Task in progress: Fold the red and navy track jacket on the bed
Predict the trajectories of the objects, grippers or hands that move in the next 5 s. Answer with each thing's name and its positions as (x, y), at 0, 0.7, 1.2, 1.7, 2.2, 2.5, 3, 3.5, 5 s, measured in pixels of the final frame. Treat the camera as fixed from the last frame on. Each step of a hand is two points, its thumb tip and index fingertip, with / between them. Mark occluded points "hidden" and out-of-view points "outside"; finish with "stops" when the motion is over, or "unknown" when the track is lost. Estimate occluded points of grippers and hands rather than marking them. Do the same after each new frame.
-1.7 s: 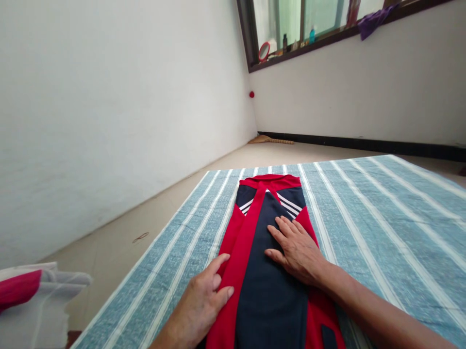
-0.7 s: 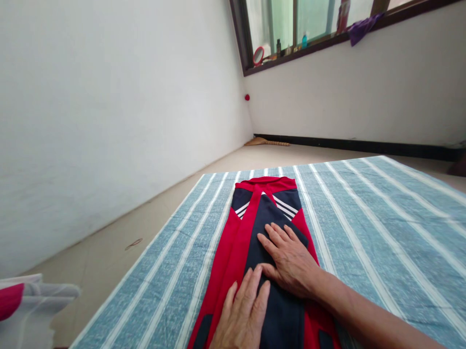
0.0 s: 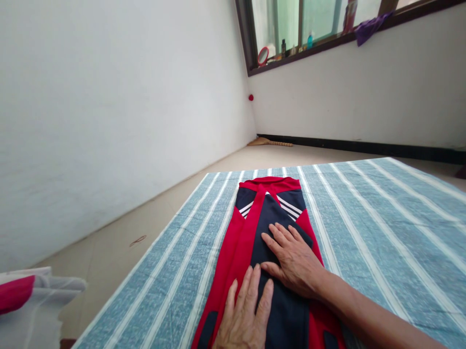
red and navy track jacket: (270, 269) (270, 269) (270, 269) (270, 269) (270, 269) (270, 269) (270, 269) (270, 269) outside
left hand: (277, 342)/(274, 287) (282, 348)/(274, 285) (281, 344)/(274, 285) (282, 345)/(274, 285) (282, 344)/(273, 283) (282, 346)/(274, 285) (286, 348)/(276, 283) (292, 343)/(278, 280) outside

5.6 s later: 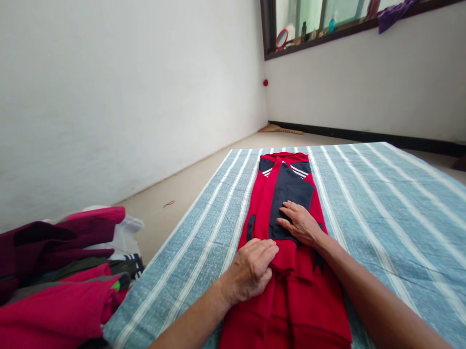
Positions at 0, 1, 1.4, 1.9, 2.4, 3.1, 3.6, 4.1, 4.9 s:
left hand: (266, 268)/(282, 253) (271, 248)/(277, 246) (258, 246)/(264, 238) (283, 276)/(294, 270) (284, 274)/(295, 273) (282, 272)/(287, 277) (283, 275)/(289, 279) (283, 278)/(290, 282) (282, 280)/(288, 286)
right hand: (278, 219)/(277, 213) (287, 249)/(278, 250) (288, 246)/(279, 244) (288, 247)/(279, 241) (290, 253)/(279, 246) (306, 275)/(304, 276) (314, 273)/(305, 278) (320, 278)/(307, 277) (320, 279)/(306, 280)

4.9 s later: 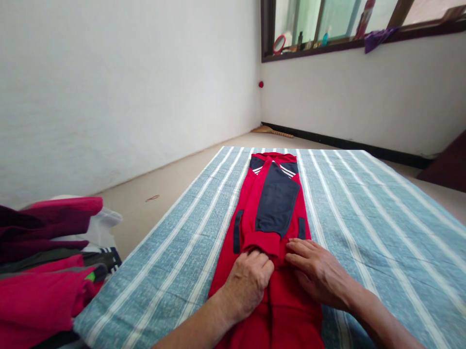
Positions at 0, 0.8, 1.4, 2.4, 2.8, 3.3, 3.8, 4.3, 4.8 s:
left hand: (265, 271)/(269, 276) (273, 273)/(279, 265) (273, 278)/(277, 275) (277, 278)/(286, 268) (276, 276)/(286, 266) (272, 276)/(280, 274) (274, 278)/(284, 267) (272, 283)/(283, 265) (271, 286)/(282, 267)
right hand: (299, 268)/(286, 269) (300, 268)/(289, 271) (290, 260)/(293, 269) (289, 264)/(293, 272) (288, 261)/(291, 268) (289, 264)/(292, 272) (290, 270)/(295, 274) (289, 272)/(291, 280) (289, 269)/(288, 275)

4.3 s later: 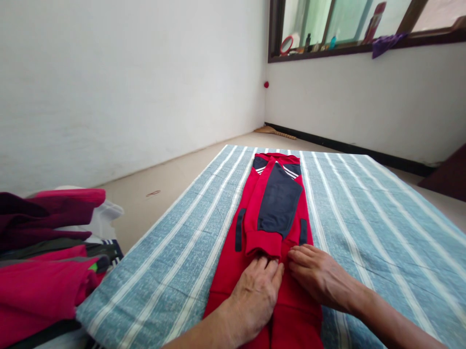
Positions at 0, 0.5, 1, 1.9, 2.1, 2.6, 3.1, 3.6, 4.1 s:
left hand: (273, 282)/(284, 265) (272, 285)/(282, 266) (276, 284)/(282, 266) (276, 284)/(282, 268) (274, 285)/(281, 270) (257, 272)/(273, 263) (264, 258)/(269, 265) (288, 255)/(291, 235) (290, 259)/(292, 236)
right hand: (290, 272)/(291, 279) (291, 269)/(289, 274) (298, 276)/(286, 272) (293, 286)/(279, 268) (294, 287)/(280, 269) (294, 287)/(280, 270) (294, 285)/(279, 269) (292, 280)/(278, 269) (296, 281)/(289, 278)

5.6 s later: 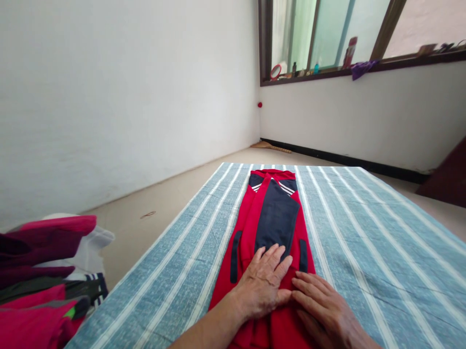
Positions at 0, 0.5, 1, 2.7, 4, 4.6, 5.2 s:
left hand: (295, 297)/(293, 260) (295, 295)/(297, 262) (292, 294)/(291, 264) (247, 292)/(249, 250) unknown
right hand: (301, 309)/(289, 296) (269, 260)/(260, 260) (261, 258)/(255, 251) (245, 274)/(242, 249) (239, 263)/(241, 257) (245, 264)/(242, 255) (244, 266)/(241, 256)

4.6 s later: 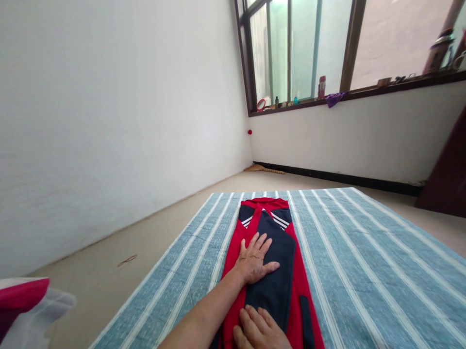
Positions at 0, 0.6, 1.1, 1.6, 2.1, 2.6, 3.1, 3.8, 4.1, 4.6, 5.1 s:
right hand: (237, 344)/(234, 329) (237, 346)/(232, 330) (236, 346)/(231, 331) (239, 343)/(233, 330) (240, 345)/(230, 332) outside/(230, 330) outside/(231, 324) outside/(229, 331) outside/(231, 331) stops

